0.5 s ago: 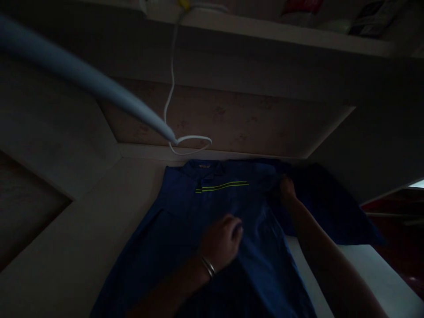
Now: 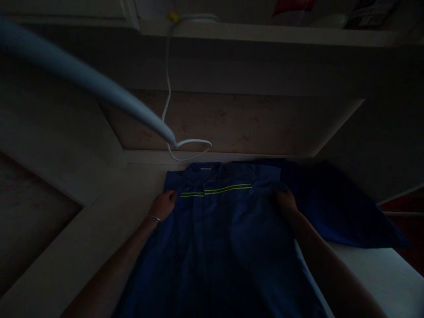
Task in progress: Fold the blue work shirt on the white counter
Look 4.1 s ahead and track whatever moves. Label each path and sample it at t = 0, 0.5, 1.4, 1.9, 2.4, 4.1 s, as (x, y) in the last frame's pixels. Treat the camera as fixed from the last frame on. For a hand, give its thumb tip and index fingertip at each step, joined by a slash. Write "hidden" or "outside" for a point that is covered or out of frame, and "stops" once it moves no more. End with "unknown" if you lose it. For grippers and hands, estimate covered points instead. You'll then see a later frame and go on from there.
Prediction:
blue work shirt with yellow stripes: (215, 238) (203, 235) (205, 225) (201, 230) (197, 232) (213, 228)
left hand: (175, 194)/(175, 198) (129, 192)/(129, 188) unknown
right hand: (275, 187)/(275, 184) (279, 184)/(286, 177) (260, 171)/(263, 163) (225, 205)/(224, 194) (201, 210)/(198, 200) unknown

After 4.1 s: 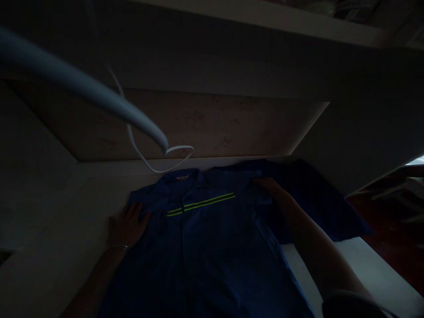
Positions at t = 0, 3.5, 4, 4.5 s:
blue work shirt with yellow stripes: (199, 246) (177, 219) (185, 213) (268, 209)
left hand: (147, 214)/(140, 203) (117, 222)/(119, 228) (138, 204)/(136, 207) (233, 196)/(229, 195)

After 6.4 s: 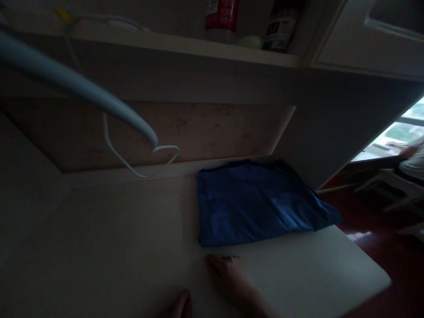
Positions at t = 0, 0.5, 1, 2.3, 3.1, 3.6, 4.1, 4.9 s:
blue work shirt with yellow stripes: (258, 203) (258, 203) (251, 205) (275, 240) (252, 247) (92, 276) (86, 271) (81, 271)
right hand: (209, 263)/(205, 266) (208, 264)/(204, 268) (285, 180)/(283, 180) unknown

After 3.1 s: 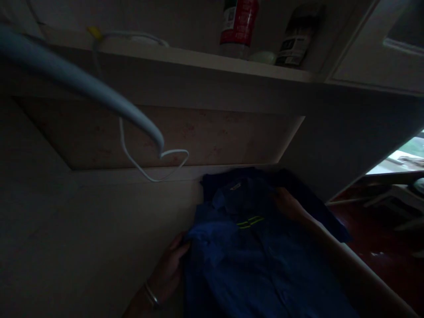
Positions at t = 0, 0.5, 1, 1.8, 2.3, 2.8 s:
blue work shirt with yellow stripes: (255, 261) (93, 281) (85, 274) (80, 274) (92, 266) (103, 247)
left hand: (192, 241)/(197, 233) outside (75, 217)/(89, 208) (38, 209)/(50, 198) (95, 186)/(98, 176) (98, 204)/(104, 198)
right hand: (271, 194)/(271, 191) (174, 184)/(165, 178) (145, 208)/(144, 196) (167, 211)/(167, 201) (141, 228)/(137, 225) (171, 197)/(173, 191)

